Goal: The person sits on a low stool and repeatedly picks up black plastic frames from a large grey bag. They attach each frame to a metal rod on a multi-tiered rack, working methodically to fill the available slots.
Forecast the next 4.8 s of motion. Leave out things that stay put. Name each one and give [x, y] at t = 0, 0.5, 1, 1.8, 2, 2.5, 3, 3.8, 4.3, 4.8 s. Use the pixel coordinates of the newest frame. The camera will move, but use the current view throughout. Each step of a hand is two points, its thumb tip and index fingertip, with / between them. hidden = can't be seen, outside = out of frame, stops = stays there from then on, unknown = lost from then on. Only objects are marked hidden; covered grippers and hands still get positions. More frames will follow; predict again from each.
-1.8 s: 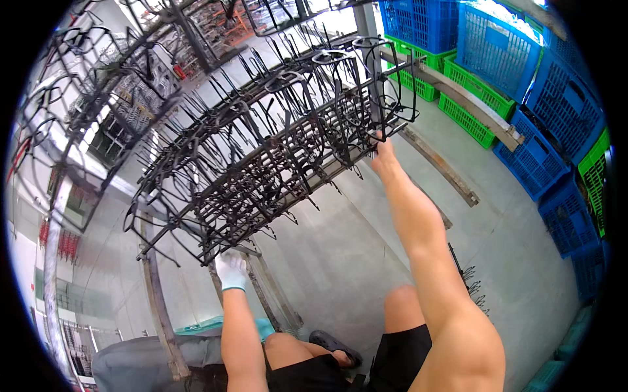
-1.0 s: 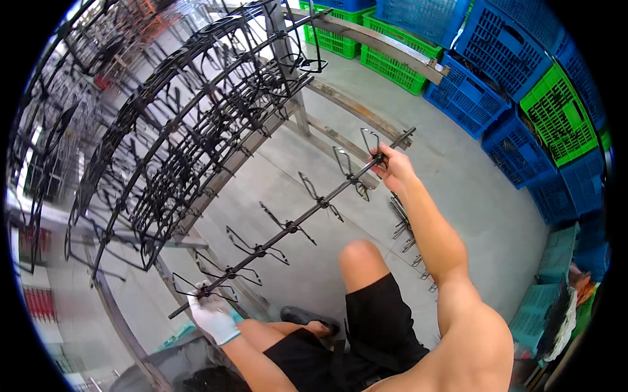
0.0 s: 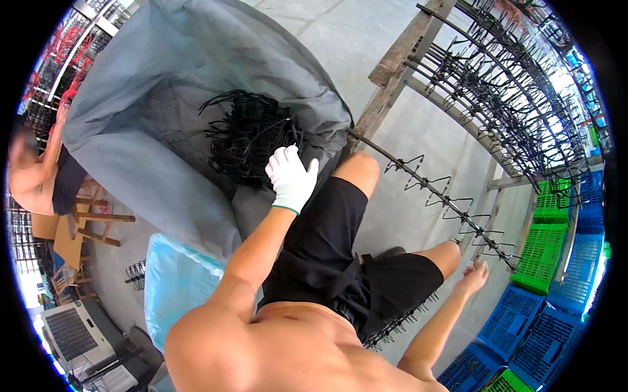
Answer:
black plastic glasses frame: [286, 142] [347, 235] [425, 174] [417, 163] [419, 169] stops
black plastic glasses frame: hidden hidden [278, 132] [287, 149] [275, 186] [459, 204] [441, 186] [445, 190] stops
black plastic glasses frame: hidden hidden hidden hidden hidden hidden [310, 167] [350, 251] [464, 212] [463, 203]
left hand: [311, 157]/[296, 147] [332, 232]/[343, 231] [274, 151]/[267, 148] [270, 156]/[278, 156] [267, 171]/[281, 173] [278, 164]/[273, 160] [298, 180]/[300, 173] [322, 206]/[330, 197] [265, 155]/[259, 145] [260, 151]/[256, 146]
right hand: [484, 262]/[481, 260] [368, 259]/[353, 228] [431, 185]/[421, 173] [421, 168]/[408, 168] [411, 185]/[420, 183] [461, 228]/[455, 204] [448, 193]/[437, 192] [355, 261]/[349, 244] [472, 223]/[460, 216] [469, 208]/[459, 208]

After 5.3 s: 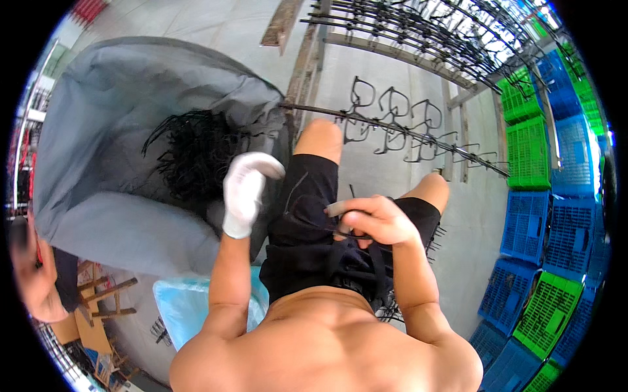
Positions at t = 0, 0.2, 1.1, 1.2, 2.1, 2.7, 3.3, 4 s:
black plastic glasses frame: [332, 220] [479, 164] [453, 142] stops
black plastic glasses frame: hidden hidden [278, 209] [335, 221] [463, 151] [455, 151] stops
black plastic glasses frame: hidden hidden hidden hidden [228, 166] [338, 231] [480, 164] [470, 158]
black plastic glasses frame: hidden hidden hidden hidden hidden hidden [271, 161] [354, 220]
left hand: [266, 175]/[268, 160] [228, 170]/[215, 160] [283, 196]/[292, 195] [314, 220]/[320, 218] [241, 168]/[236, 161] [299, 200]/[307, 197] [260, 174]/[244, 160] [335, 223]/[340, 214]
right hand: [345, 217]/[334, 216] [480, 177]/[473, 167] [415, 156]/[437, 142] [358, 215]/[351, 183] [480, 154]/[479, 157] [365, 228]/[353, 204] [497, 165]/[495, 165] [370, 244]/[360, 219]

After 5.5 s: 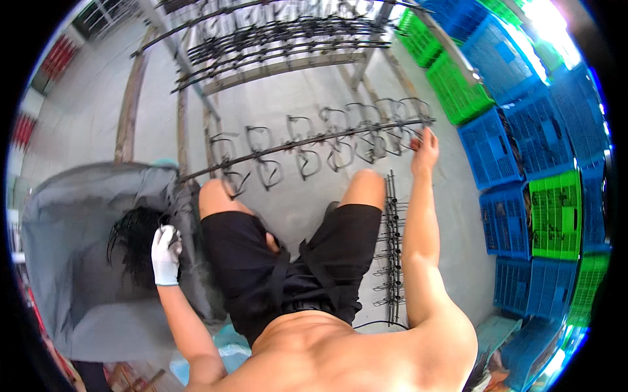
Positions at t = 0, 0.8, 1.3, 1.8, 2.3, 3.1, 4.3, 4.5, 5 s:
black plastic glasses frame: [416, 123] [391, 129] stops
black plastic glasses frame: [172, 230] [246, 162] [233, 165] [229, 162] stops
black plastic glasses frame: hidden hidden [157, 236] [172, 249] [273, 157] [264, 153] stops
black plastic glasses frame: hidden hidden hidden hidden hidden hidden [163, 260] [155, 256] [230, 240]
left hand: [168, 229]/[170, 230] [169, 238]/[155, 233] [166, 246]/[145, 234] [165, 244]/[165, 239] [163, 253]/[146, 249] [186, 261]/[177, 255] [171, 266]/[165, 265] [151, 260]/[157, 260] [182, 267]/[179, 257]
right hand: [427, 129]/[425, 129] [246, 182]/[249, 158] [233, 170]/[235, 170] [217, 196]/[221, 176] [273, 169]/[278, 154] [275, 168]/[270, 164] [254, 170]/[262, 157] [197, 233]/[196, 218] [232, 244]/[222, 237]

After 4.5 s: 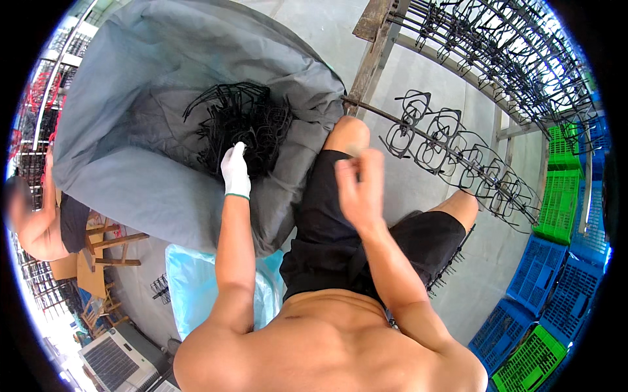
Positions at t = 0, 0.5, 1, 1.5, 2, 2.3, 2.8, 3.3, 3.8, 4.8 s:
black plastic glasses frame: [243, 142] [373, 196] [470, 163] [470, 158] stops
black plastic glasses frame: hidden hidden [264, 144] [281, 136] [395, 182] [510, 198] [485, 171] stops
black plastic glasses frame: hidden hidden hidden hidden hidden hidden [288, 130] [380, 189] [509, 202] [507, 189]
black plastic glasses frame: hidden hidden hidden hidden hidden hidden hidden hidden [279, 122] [376, 183]
left hand: [238, 143]/[242, 147] [293, 182]/[294, 170] [268, 157]/[273, 145] [288, 141]/[288, 134] [341, 163]/[344, 156] [272, 138]/[260, 122] [294, 146]/[290, 134] [369, 190]/[371, 179] [278, 142]/[267, 122] [369, 176]/[373, 171]
right hand: [342, 165]/[352, 151] [380, 205]/[370, 190] [474, 170]/[466, 163] [474, 161]/[460, 163] [424, 205]/[407, 191] [508, 216]/[513, 203] [493, 179]/[482, 178] [404, 201]/[392, 189] [514, 207]/[509, 200] [410, 215]/[401, 198]

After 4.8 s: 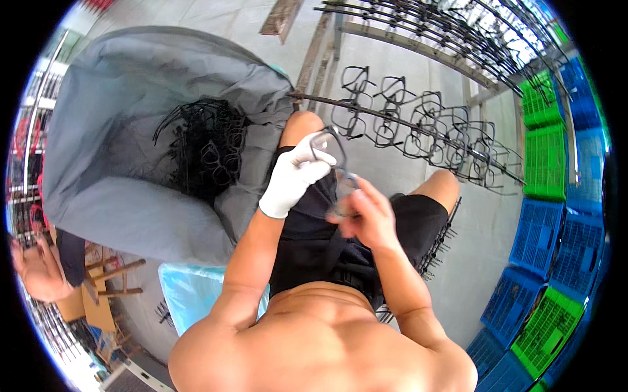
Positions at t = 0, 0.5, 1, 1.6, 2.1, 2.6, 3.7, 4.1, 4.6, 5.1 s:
metal rod with wire clips: [420, 128] [420, 128] [420, 128] [420, 128] [433, 136] [429, 134] [427, 138] [420, 138] [437, 139] [415, 136]
black plastic glasses frame: [349, 104] [349, 104] [349, 104] [349, 104] [349, 104] [349, 104] [343, 102] [300, 102] [349, 97] [329, 100]
black plastic glasses frame: [388, 115] [388, 115] [388, 115] [388, 115] [388, 115] [388, 115] [373, 112] [335, 111] [376, 108] [359, 109]
black plastic glasses frame: [420, 127] [420, 127] [420, 127] [420, 127] [420, 127] [420, 127] [399, 119] [369, 119] [401, 118] [390, 121]
black plastic glasses frame: [444, 137] [444, 137] [444, 137] [444, 137] [444, 137] [444, 137] [432, 131] [412, 129] [438, 129] [426, 134]
black plastic glasses frame: [471, 150] [471, 150] [471, 150] [471, 150] [471, 150] [471, 150] [457, 144] [451, 143] [462, 144] [460, 149]
black plastic glasses frame: [354, 102] [354, 102] [354, 102] [354, 102] [354, 102] [354, 102] [349, 104] [307, 104] [353, 100] [333, 100]
black plastic glasses frame: [391, 112] [391, 112] [391, 112] [391, 112] [391, 112] [391, 112] [377, 112] [341, 112] [380, 110] [362, 110]
black plastic glasses frame: [425, 124] [425, 124] [425, 124] [425, 124] [425, 124] [425, 124] [411, 121] [382, 121] [420, 122] [402, 121]
black plastic glasses frame: [451, 136] [451, 136] [451, 136] [451, 136] [451, 136] [451, 136] [436, 132] [417, 130] [442, 131] [431, 133]
black plastic glasses frame: [478, 150] [478, 150] [478, 150] [478, 150] [478, 150] [478, 150] [465, 145] [457, 144] [469, 145] [465, 148]
black plastic glasses frame: [336, 171] [511, 179] [498, 160] [504, 162] [504, 162] [504, 162] [496, 159] [494, 157] [497, 158] [488, 159]
black plastic glasses frame: hidden hidden [239, 137] [370, 176] [501, 168] [493, 162] [486, 163] [517, 169] [509, 168] [504, 168]
left hand: [320, 165]/[324, 160] [229, 161]/[225, 154] [240, 149]/[235, 144] [367, 176]/[369, 167] [325, 97]/[329, 101] [330, 96]/[332, 99] [324, 99]/[325, 102] [323, 98]/[324, 102] [326, 91]/[327, 97] [302, 108]/[306, 97]
right hand: [368, 195]/[357, 181] [517, 185]/[514, 177] [505, 164]/[497, 166] [398, 205]/[387, 191] [522, 181]/[516, 174] [514, 173]/[506, 171] [500, 149]/[500, 137] [518, 153]/[515, 147] [512, 147]/[510, 147] [508, 181]/[509, 173]

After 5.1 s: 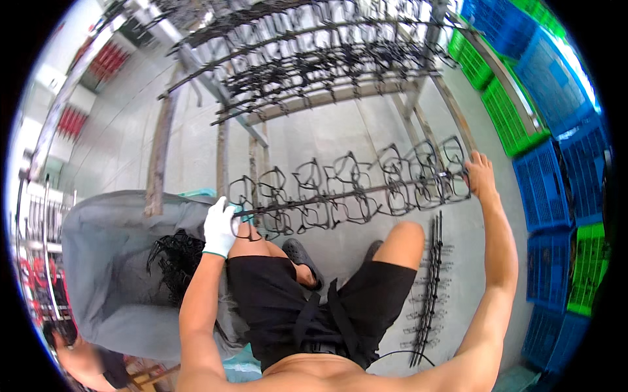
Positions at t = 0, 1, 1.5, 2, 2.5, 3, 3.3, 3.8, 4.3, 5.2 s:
metal rod with wire clips: [345, 194] [352, 185] [341, 146] stops
metal rod with wire clips: hidden hidden hidden hidden [366, 135] [358, 195] [329, 197] [352, 191] [359, 192] [363, 214]
black plastic glasses frame: [245, 208] [276, 169] [269, 156] [283, 156] hidden hidden hidden hidden hidden hidden
black plastic glasses frame: [276, 202] [296, 174] [285, 153] [298, 154] hidden hidden hidden hidden hidden hidden
black plastic glasses frame: [311, 196] [319, 179] [304, 152] [314, 152] hidden hidden hidden hidden hidden hidden
black plastic glasses frame: [348, 190] [347, 180] [330, 143] [342, 137] hidden hidden hidden hidden hidden hidden
black plastic glasses frame: [395, 181] [384, 189] [355, 140] [366, 134] hidden hidden hidden hidden hidden hidden
black plastic glasses frame: [426, 176] [411, 193] [383, 134] [387, 130] hidden hidden hidden hidden hidden hidden
black plastic glasses frame: [453, 171] [438, 195] [406, 131] [409, 127] hidden hidden hidden hidden hidden hidden
black plastic glasses frame: [249, 206] [279, 168] [272, 155] [287, 155] hidden hidden hidden hidden hidden hidden
black plastic glasses frame: [280, 200] [299, 173] [288, 152] [301, 153] hidden hidden hidden hidden hidden hidden
black plastic glasses frame: [315, 194] [323, 174] [312, 144] [327, 139] hidden hidden hidden hidden hidden hidden
black plastic glasses frame: [352, 187] [350, 179] [332, 142] [345, 136] hidden hidden hidden hidden hidden hidden
black plastic glasses frame: [398, 178] [387, 187] [358, 139] [368, 133] hidden hidden hidden hidden hidden hidden
black plastic glasses frame: [430, 173] [414, 191] [386, 133] [390, 130] hidden hidden hidden hidden hidden hidden
black plastic glasses frame: [457, 168] [441, 192] [409, 130] [412, 126] hidden hidden hidden hidden hidden hidden
left hand: [235, 218]/[234, 208] [265, 173]/[262, 164] [247, 168]/[238, 163] [220, 124]/[225, 125] [230, 142]/[233, 142] [233, 207]/[242, 206] [236, 209]/[245, 206] [243, 207]/[252, 204] [241, 207]/[253, 203] [238, 208]/[242, 209]
right hand: [473, 174]/[469, 166] [453, 201]/[452, 196] [422, 131]/[424, 126] [423, 88]/[417, 88] [456, 131]/[453, 130] [469, 171]/[465, 170] [464, 169]/[460, 168] [466, 157]/[463, 158] [459, 178]/[455, 174] [434, 141]/[439, 136]

